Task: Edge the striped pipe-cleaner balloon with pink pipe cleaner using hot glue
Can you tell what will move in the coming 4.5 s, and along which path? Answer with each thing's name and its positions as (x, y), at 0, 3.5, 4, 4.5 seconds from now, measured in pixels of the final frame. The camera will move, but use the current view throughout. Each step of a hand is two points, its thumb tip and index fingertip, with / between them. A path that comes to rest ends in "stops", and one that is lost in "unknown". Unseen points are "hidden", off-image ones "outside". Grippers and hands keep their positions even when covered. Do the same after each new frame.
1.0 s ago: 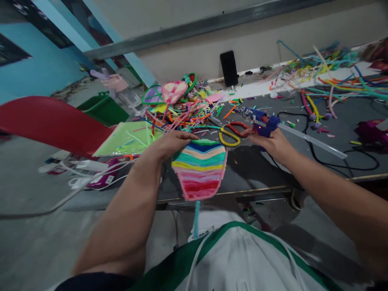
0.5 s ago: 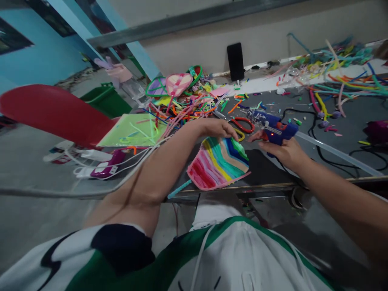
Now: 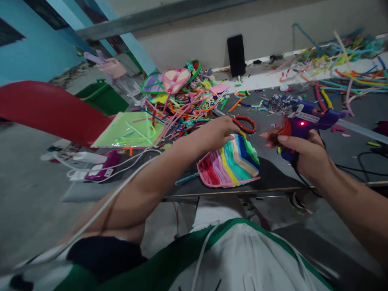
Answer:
striped pipe-cleaner balloon with pink edging: (229, 163) (208, 153) (208, 153) (212, 155)
blue hot glue gun: (304, 119) (244, 164) stops
left hand: (235, 139)/(242, 136) (188, 188)/(190, 173) (202, 192)/(205, 172) (206, 181)/(211, 178)
right hand: (278, 139)/(272, 136) (233, 173)/(233, 170) (234, 176)/(231, 171) unknown

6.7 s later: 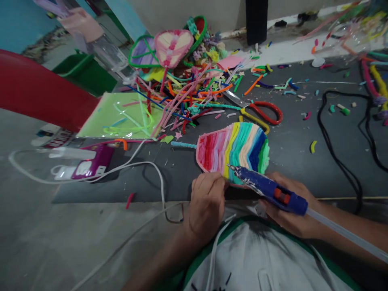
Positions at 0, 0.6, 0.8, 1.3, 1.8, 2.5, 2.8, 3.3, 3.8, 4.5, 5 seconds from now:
blue hot glue gun: (270, 191) (272, 191) (268, 185) (266, 181) (265, 180) (265, 180) (264, 179) stops
left hand: (224, 186)/(228, 187) (224, 186)/(228, 188) (225, 186)/(228, 185) (223, 186)/(228, 183) (211, 191)/(217, 184) (211, 181)/(219, 174) (212, 180)/(221, 174) (223, 192)/(231, 183) (229, 193)/(235, 184) (225, 195)/(235, 185) (229, 190)/(233, 185)

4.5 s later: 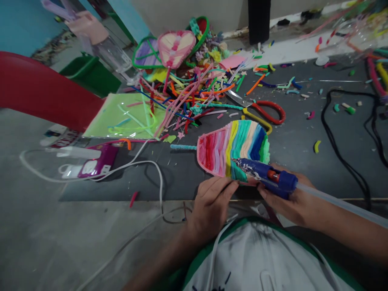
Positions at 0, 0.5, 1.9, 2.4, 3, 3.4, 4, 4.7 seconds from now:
left hand: (228, 195)/(238, 185) (231, 190)/(236, 184) (231, 185)/(236, 183) (230, 185)/(236, 184) (198, 183)/(203, 176) (216, 195)/(225, 181) (215, 197)/(224, 184) (214, 196)/(221, 181)

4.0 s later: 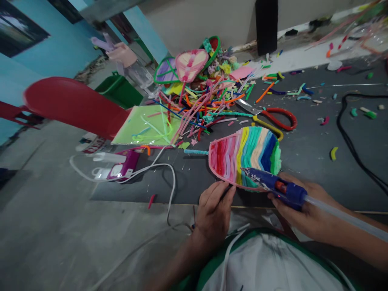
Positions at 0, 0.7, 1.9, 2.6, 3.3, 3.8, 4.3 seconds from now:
blue hot glue gun: (276, 187) (276, 186) (276, 186) (276, 185) (276, 184) (272, 174) (266, 163)

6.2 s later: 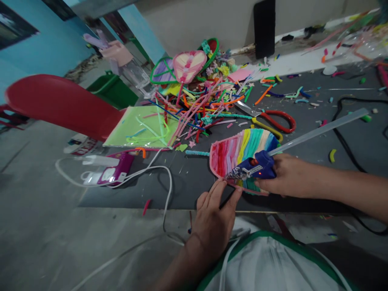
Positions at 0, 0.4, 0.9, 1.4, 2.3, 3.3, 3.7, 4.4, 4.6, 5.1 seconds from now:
blue hot glue gun: (253, 168) (256, 169) (264, 170) (271, 170) (253, 167) (264, 167) (262, 169) (271, 173) (274, 173) (275, 172)

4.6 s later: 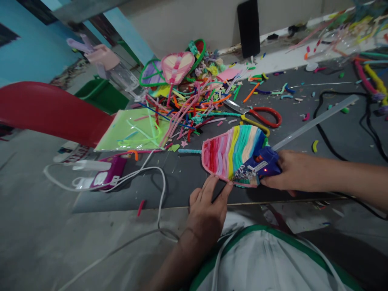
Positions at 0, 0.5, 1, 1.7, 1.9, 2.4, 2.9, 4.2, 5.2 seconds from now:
blue hot glue gun: (260, 165) (261, 164) (264, 166) (268, 168) (271, 167) (272, 164) hidden (256, 168) (257, 170)
left hand: (223, 196)/(232, 184) (224, 196)/(232, 184) (223, 196)/(232, 183) (223, 197)/(232, 183) (222, 196)/(232, 183) (222, 200)/(231, 184) (222, 201)/(231, 185) (225, 199)/(232, 184) (242, 206)/(249, 186)
right hand: (263, 181)/(274, 186) (265, 182)/(272, 184) (269, 183)/(281, 188) (274, 184)/(281, 189) (277, 184)/(285, 189) (266, 184)/(265, 184) unknown

